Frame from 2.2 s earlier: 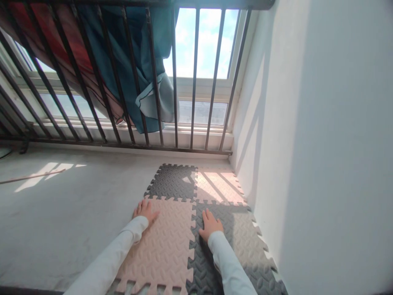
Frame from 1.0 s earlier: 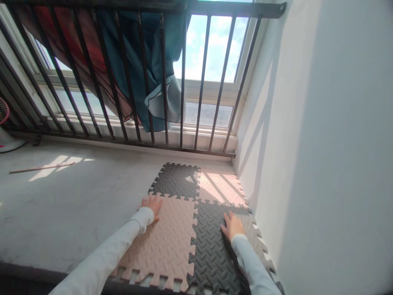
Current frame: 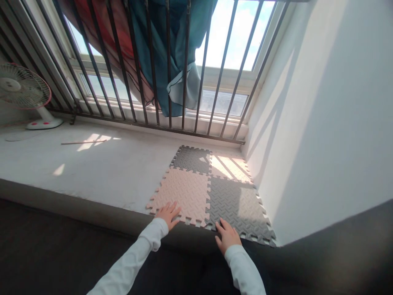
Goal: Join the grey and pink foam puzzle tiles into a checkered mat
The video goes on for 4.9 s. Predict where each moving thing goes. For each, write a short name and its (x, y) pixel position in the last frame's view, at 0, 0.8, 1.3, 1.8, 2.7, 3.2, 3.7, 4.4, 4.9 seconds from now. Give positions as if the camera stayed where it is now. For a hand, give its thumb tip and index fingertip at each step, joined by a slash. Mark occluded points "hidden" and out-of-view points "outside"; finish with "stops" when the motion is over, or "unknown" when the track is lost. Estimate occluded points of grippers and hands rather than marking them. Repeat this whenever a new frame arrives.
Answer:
left hand: (177, 221)/(180, 209) (191, 213)/(189, 203) (204, 231)/(202, 209) (203, 229)/(201, 211) (201, 210)/(202, 200) (191, 206)/(190, 195) (205, 224)/(206, 210) (206, 230)/(210, 214) (211, 195)/(209, 185)
right hand: (218, 239)/(214, 224) (225, 232)/(225, 218) (218, 234)/(218, 219) (219, 235)/(216, 219) (219, 237)/(218, 221) (212, 222)/(217, 212) (219, 222)/(225, 212) (219, 228)/(222, 216) (218, 226)/(222, 215)

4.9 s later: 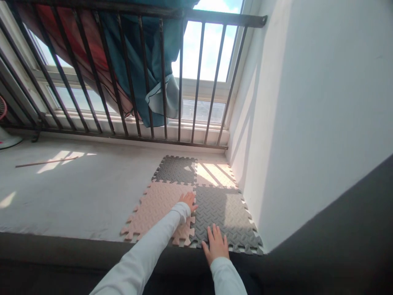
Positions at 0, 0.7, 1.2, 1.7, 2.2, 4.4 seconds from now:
left hand: (197, 207)/(195, 196) (203, 186)/(199, 178) (186, 256)/(194, 232) (187, 239)/(191, 229) (188, 237)/(194, 226) (184, 249)/(193, 241)
right hand: (205, 242)/(209, 228) (207, 239)/(213, 225) (206, 240)/(206, 227) (202, 254)/(202, 234) (203, 257)/(202, 235) unknown

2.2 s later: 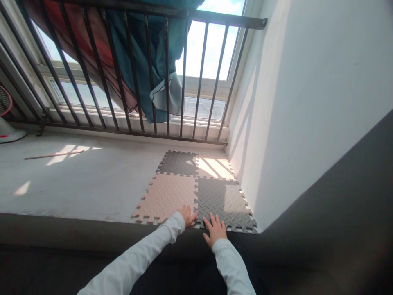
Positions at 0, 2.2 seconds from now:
left hand: (191, 221)/(195, 212) (187, 230)/(195, 223)

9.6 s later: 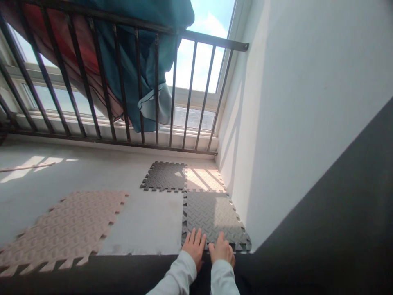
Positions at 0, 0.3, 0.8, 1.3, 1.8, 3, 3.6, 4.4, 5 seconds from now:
grey foam puzzle tile: (212, 219) (212, 219) (212, 219) (214, 217) (213, 217) (215, 220) (216, 222) (216, 226) (189, 220)
left hand: (203, 255)/(204, 233) (199, 242)/(204, 236) (201, 258)/(204, 231) (204, 244)/(206, 237) (191, 194)/(191, 190) (194, 193)/(193, 192) (212, 199)/(212, 195) (215, 200)/(213, 195) (167, 247)/(178, 226)
right hand: (216, 242)/(219, 236) (219, 251)/(217, 234) (217, 252)/(218, 235) (210, 243)/(206, 232) (207, 233)/(203, 227) (214, 244)/(206, 235) (211, 244)/(204, 237) (212, 249)/(204, 243) (173, 245)/(168, 233)

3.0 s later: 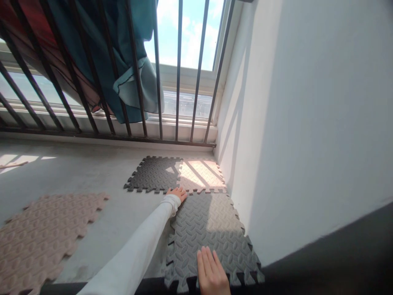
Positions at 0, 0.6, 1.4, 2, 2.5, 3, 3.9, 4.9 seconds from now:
grey foam puzzle tile: (208, 234) (210, 235) (209, 245) (163, 252) (19, 240) (46, 235) (9, 244) (10, 248)
left hand: (186, 194)/(186, 191) (208, 201)/(208, 195) (211, 203)/(210, 195) (133, 290)/(151, 255) outside outside/(17, 257) (46, 281)/(62, 270) (40, 289)/(54, 282)
right hand: (205, 267)/(196, 253) (202, 265)/(195, 253) (201, 279)/(192, 266) outside/(125, 279) outside (175, 285)/(180, 266) (177, 289)/(178, 275) (176, 292)/(176, 278)

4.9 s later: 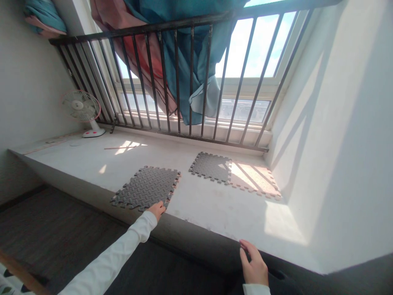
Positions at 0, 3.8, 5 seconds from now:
grey foam puzzle tile: (211, 167) (211, 169) (201, 204)
pink foam puzzle tile: (254, 179) (256, 178) (268, 229)
left hand: (158, 214)/(162, 214) (230, 184)/(229, 182) (217, 242)/(223, 227)

